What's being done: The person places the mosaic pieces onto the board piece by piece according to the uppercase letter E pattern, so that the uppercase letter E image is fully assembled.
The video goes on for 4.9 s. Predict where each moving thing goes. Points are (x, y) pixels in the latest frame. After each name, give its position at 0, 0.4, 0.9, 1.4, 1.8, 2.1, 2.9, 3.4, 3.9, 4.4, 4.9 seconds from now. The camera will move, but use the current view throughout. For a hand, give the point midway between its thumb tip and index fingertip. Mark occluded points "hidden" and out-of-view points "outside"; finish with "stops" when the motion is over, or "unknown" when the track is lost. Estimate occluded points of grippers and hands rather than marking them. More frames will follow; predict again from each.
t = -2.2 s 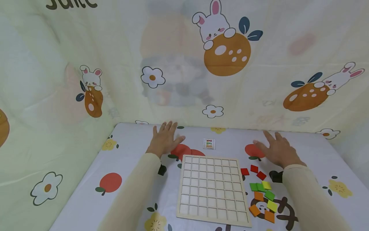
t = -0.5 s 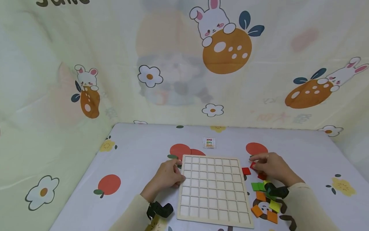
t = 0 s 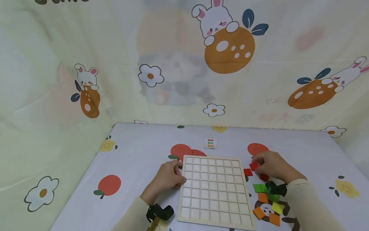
red square tile: (254, 166) (251, 162) (232, 167) (224, 169) stops
right hand: (257, 165) (253, 163) (235, 167) (228, 168) (227, 168) (226, 169) (226, 169) (226, 167) (242, 161) (252, 171) (253, 171)

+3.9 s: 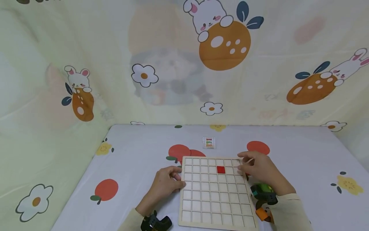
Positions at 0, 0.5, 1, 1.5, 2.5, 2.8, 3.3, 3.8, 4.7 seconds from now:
red square tile: hidden (248, 172) (248, 172) (245, 169) (242, 170) (243, 170) (242, 170) (224, 167) (211, 172)
right hand: (241, 160) (251, 170) (253, 170) (246, 168) (246, 169) (247, 171) (247, 170) (230, 166) (218, 169)

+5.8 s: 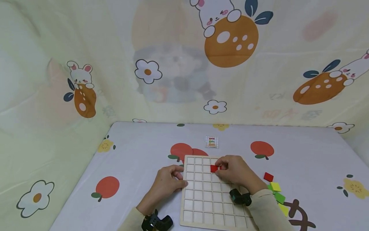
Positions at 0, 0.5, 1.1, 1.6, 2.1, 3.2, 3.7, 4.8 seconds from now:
red square tile: (269, 177) (269, 177) (269, 177) (269, 177) hidden (263, 175) (252, 171) (237, 165)
right hand: (221, 168) (223, 168) (218, 167) (219, 168) (241, 164) (266, 173) (255, 167) (241, 165)

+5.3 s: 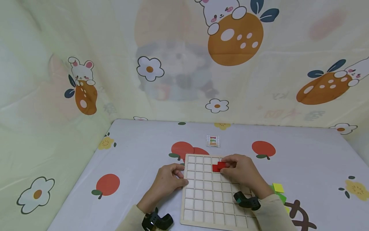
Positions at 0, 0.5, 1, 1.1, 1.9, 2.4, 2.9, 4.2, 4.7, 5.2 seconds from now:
red square tile: (222, 166) (213, 165) (210, 167) stops
right hand: (226, 165) (218, 165) (215, 166) (215, 166) (213, 167) (213, 167) (214, 167) (270, 175) (277, 185) (277, 188)

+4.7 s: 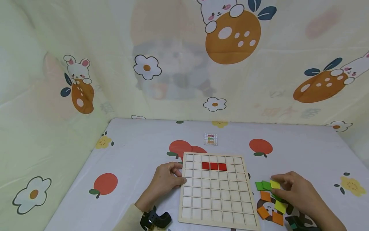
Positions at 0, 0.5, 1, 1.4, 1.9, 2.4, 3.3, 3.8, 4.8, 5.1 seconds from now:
yellow square tile: (275, 185) (275, 187) (275, 182) (275, 183) (263, 177) (232, 173) (209, 173) (207, 173) stops
right hand: (273, 182) (274, 185) (275, 179) (277, 182) (265, 177) (235, 174) (214, 174) (212, 174) stops

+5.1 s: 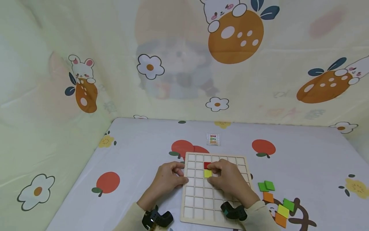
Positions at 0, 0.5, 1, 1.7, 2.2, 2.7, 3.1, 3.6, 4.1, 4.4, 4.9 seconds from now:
green square tile: (269, 185) (269, 185) (269, 185) (269, 187) (267, 184) (264, 183) (239, 181) (215, 181) (210, 182) stops
right hand: (212, 172) (231, 168) (269, 178) (270, 184) (269, 181) (267, 178) (244, 175) (221, 176) (218, 177) stops

